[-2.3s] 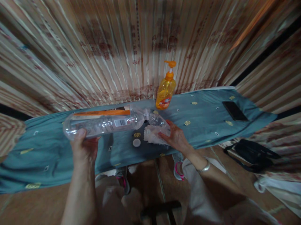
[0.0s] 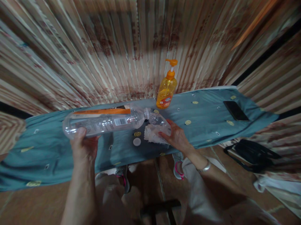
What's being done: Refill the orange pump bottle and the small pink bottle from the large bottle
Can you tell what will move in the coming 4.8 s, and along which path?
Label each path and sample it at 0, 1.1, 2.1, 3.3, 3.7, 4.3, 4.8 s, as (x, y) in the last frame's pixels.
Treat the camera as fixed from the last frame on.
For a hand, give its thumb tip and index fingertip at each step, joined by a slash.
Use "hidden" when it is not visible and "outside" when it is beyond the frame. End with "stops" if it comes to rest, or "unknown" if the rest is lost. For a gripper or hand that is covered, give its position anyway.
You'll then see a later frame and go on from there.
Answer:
large clear bottle with orange label: (105, 122) (105, 122) (106, 122) (110, 119) (110, 115) (120, 110) (120, 111)
small translucent pink bottle: (160, 122) (160, 122) (160, 123) (161, 120) stops
left hand: (89, 126)/(85, 118) (89, 126)/(86, 121) (88, 126)/(86, 117) (95, 130)/(83, 116) (92, 125)/(87, 121) (100, 115)/(101, 116) (97, 116)/(101, 116)

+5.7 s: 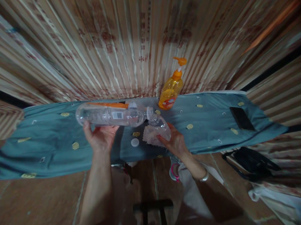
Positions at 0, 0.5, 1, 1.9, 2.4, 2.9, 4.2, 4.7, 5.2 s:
large clear bottle with orange label: (112, 115) (110, 115) (108, 113) (110, 103) (105, 106) (103, 107) stops
left hand: (87, 118)/(95, 106) (91, 119)/(97, 113) (94, 117)/(91, 109) (95, 106)/(92, 97) (92, 111)/(89, 102) (90, 113)/(90, 106) (92, 112)/(91, 103) (90, 112)/(89, 101) (90, 113)/(90, 104)

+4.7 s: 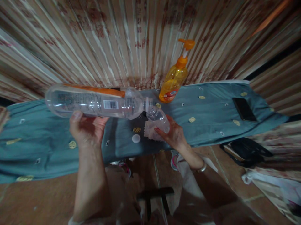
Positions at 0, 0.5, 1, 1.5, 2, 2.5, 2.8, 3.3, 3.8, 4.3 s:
left hand: (82, 110)/(80, 96) (82, 110)/(80, 99) (80, 110)/(79, 100) (81, 111)/(82, 102) (81, 111)/(80, 99) (81, 111)/(80, 100) (81, 111)/(79, 98) (82, 111)/(79, 97) (81, 111)/(79, 99) (82, 111)/(80, 100)

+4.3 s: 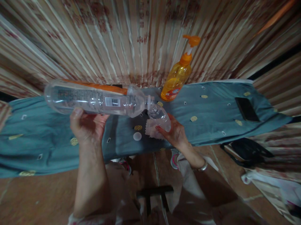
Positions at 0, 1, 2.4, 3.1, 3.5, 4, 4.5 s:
large clear bottle with orange label: (97, 99) (97, 100) (101, 99) (107, 98) stops
left hand: (84, 106)/(82, 96) (83, 107)/(81, 95) (87, 106)/(88, 98) (95, 104)/(93, 91) (97, 103)/(94, 89) (97, 104)/(94, 90) (95, 105)/(91, 92)
right hand: (155, 126)/(163, 115) (155, 126)/(163, 115) (156, 125)/(164, 114) (159, 125)/(167, 114) stops

